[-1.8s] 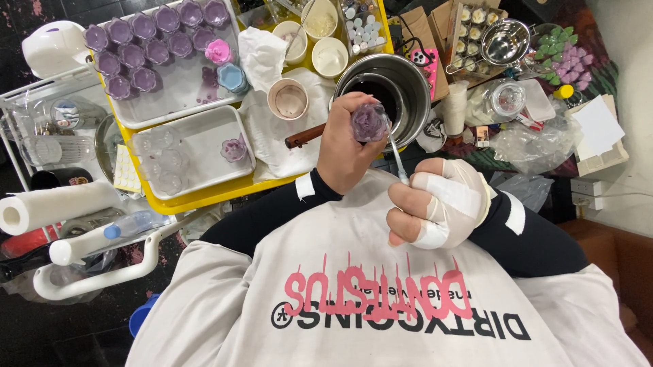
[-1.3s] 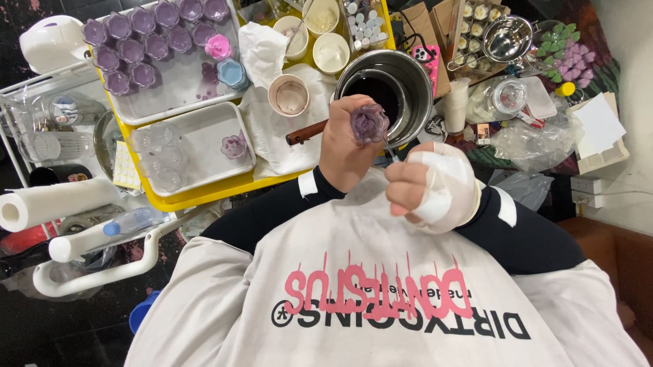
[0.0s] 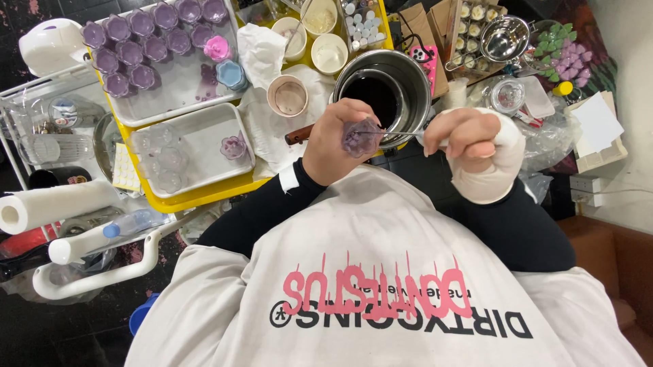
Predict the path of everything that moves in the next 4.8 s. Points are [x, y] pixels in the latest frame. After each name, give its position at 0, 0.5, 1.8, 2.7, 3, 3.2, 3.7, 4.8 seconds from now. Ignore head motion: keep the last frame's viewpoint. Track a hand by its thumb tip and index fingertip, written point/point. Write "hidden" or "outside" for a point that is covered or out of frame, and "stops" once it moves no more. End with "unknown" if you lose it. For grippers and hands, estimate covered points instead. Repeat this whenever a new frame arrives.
translucent purple flower mold: [360, 138] [356, 121] hidden [350, 94] [335, 104] [325, 115] [330, 140] [334, 147]
thin metal spoon with white handle: [410, 134] [404, 134] [396, 126] [426, 102] [404, 105] [399, 114] stops
left hand: [382, 143]/[362, 117] [373, 126]/[364, 98] [357, 99]/[364, 86] [356, 104]/[353, 74] [350, 107]/[337, 81] [354, 119]/[322, 92] [351, 143]/[317, 125] [307, 157]/[339, 119]
right hand: [488, 152]/[456, 150] [454, 183]/[433, 173] [414, 165]/[425, 160] [485, 112]/[457, 111] [433, 104]/[418, 106] [421, 109]/[409, 112] [421, 118]/[410, 117] [412, 116]/[407, 115]

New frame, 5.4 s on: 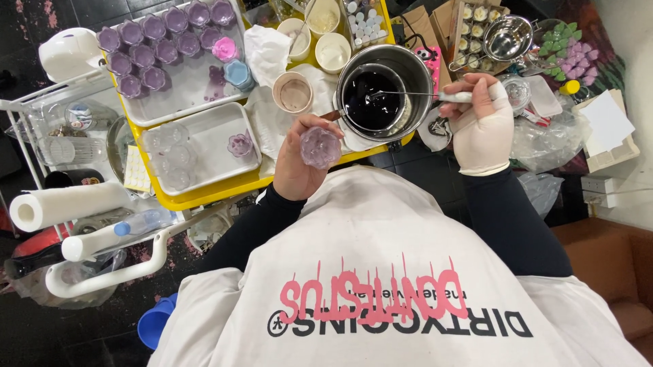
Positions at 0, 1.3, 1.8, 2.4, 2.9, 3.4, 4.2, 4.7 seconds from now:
translucent purple flower mold: [319, 148] [369, 112] [379, 110] [391, 126] [383, 127] [367, 119] [349, 117] [346, 117]
thin metal spoon with white handle: [428, 96] [424, 149] [425, 147] [451, 155] [423, 162] [402, 165] [387, 157] [385, 172]
left hand: [288, 132]/[321, 125] [357, 83]/[375, 83] [368, 83]/[376, 75] [381, 101]/[385, 91] [369, 93]/[374, 98] [360, 85]/[363, 90] [341, 82]/[343, 87] [339, 82]/[343, 83]
right hand: [485, 82]/[470, 79] [470, 238]/[450, 193] [454, 227]/[449, 185] [496, 238]/[482, 194] [441, 244]/[450, 206] [419, 250]/[428, 207] [413, 220]/[413, 187] [409, 261]/[413, 213]

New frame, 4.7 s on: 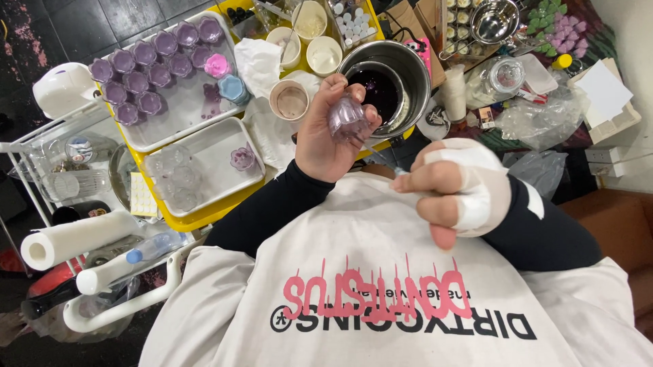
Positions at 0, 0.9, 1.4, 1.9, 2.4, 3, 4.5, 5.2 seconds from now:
translucent purple flower mold: [347, 119] [367, 98] [369, 87] [353, 76] [332, 86] [329, 102] [361, 111] [359, 108]
thin metal spoon with white handle: [394, 169] [412, 142] [414, 130] [404, 123] [403, 108] [425, 98] [395, 144] [401, 159]
left hand: [337, 86]/[341, 86] [338, 59]/[360, 66] [333, 55]/[358, 74] [313, 44]/[341, 64] [282, 56]/[316, 71] [282, 73]/[313, 85] [333, 71]/[359, 80] [330, 66]/[353, 75]
right hand: [428, 254]/[425, 206] [438, 222]/[448, 184] [437, 208]/[447, 169] [427, 189]/[432, 158] [438, 111]/[430, 117] [475, 78]/[460, 73] [426, 237]/[422, 187] [438, 251]/[429, 198]

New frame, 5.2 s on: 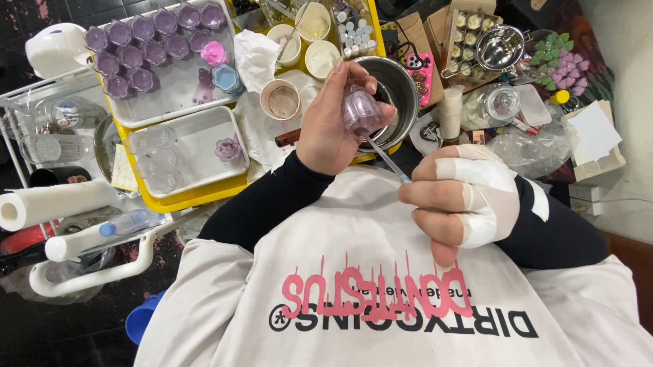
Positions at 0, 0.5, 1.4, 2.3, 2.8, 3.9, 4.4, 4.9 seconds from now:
translucent purple flower mold: [361, 112] [367, 111] [354, 108] [363, 116] [370, 123] [365, 119] [372, 111] [378, 107]
thin metal spoon with white handle: [396, 170] [421, 160] [404, 171] [391, 168] [396, 174] [419, 174] [435, 161] [425, 146]
left hand: [337, 66]/[358, 78] [346, 66]/[368, 78] [326, 64]/[349, 76] [340, 69]/[363, 84] [353, 76]/[371, 92] [343, 72]/[362, 90] [350, 79]/[369, 79] [354, 83]/[375, 75]
right hand: [422, 267]/[420, 213] [468, 256]/[447, 199] [455, 268]/[434, 211] [408, 259]/[413, 212] [416, 265]/[419, 217] [475, 252]/[447, 203] [497, 244]/[464, 195] [454, 233]/[445, 183]

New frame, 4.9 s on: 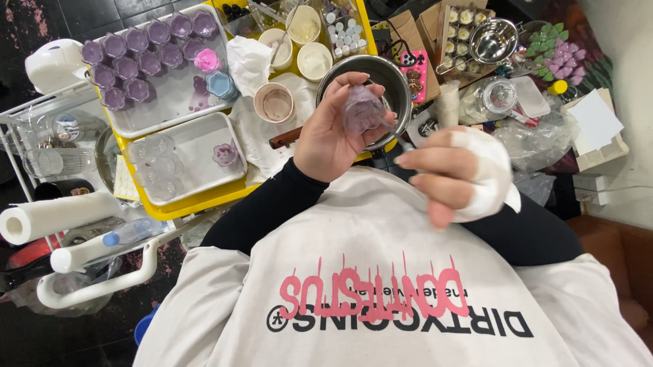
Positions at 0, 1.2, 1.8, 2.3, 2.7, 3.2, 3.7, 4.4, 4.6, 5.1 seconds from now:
translucent purple flower mold: [363, 110] [356, 112] [355, 112] [357, 112] [359, 110] [358, 111] [352, 113] [349, 119] [349, 120] [352, 123]
thin metal spoon with white handle: [406, 147] [400, 156] [393, 167] [402, 146] [400, 145] [383, 149] [388, 156] [377, 161] [393, 157] [391, 164]
left hand: [339, 88]/[359, 80] [336, 90]/[349, 90] [337, 91]/[348, 88] [339, 90]/[350, 88] [342, 90]/[351, 89] [337, 86]/[349, 87] [337, 90]/[346, 89] [334, 94]/[342, 95] [334, 95]/[344, 95] [337, 101]/[346, 99]
right hand: [437, 231]/[428, 183] [430, 248]/[420, 195] [432, 254]/[417, 202] [441, 230]/[425, 183] [425, 236]/[418, 186] [399, 232]/[401, 186] [420, 220]/[411, 183] [401, 230]/[393, 190] [432, 227]/[412, 184] [423, 248]/[409, 200]

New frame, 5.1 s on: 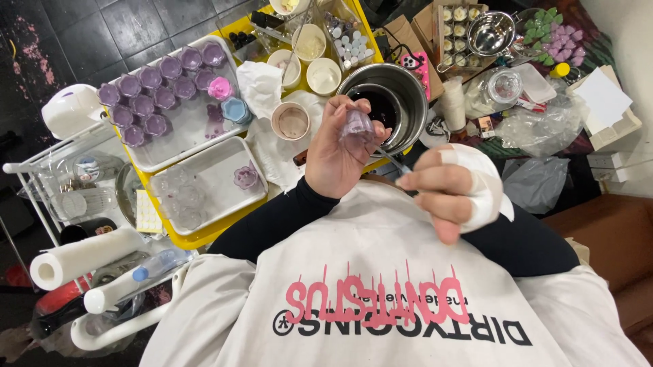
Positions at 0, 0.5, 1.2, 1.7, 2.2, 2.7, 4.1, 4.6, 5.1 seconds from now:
translucent purple flower mold: [357, 129] [362, 129] [364, 126] [364, 125] [356, 129] [355, 127] [357, 128] [353, 127] [364, 118]
thin metal spoon with white handle: [401, 166] [408, 168] [400, 181] [407, 183] [412, 184] [384, 170] [391, 169] [398, 170] [416, 167]
left hand: [340, 110]/[349, 107] [344, 111]/[351, 107] [345, 108]/[354, 103] [331, 106]/[358, 97] [332, 111]/[345, 104] [321, 106]/[345, 85] [323, 104]/[353, 99] [320, 105]/[348, 95] [335, 102]/[357, 85]
right hand: [442, 247]/[423, 199] [451, 250]/[429, 203] [439, 269]/[424, 216] [464, 286]/[437, 221] [482, 268]/[441, 216] [404, 272]/[401, 215] [420, 274]/[412, 217] [431, 261]/[420, 209] [454, 264]/[440, 210]

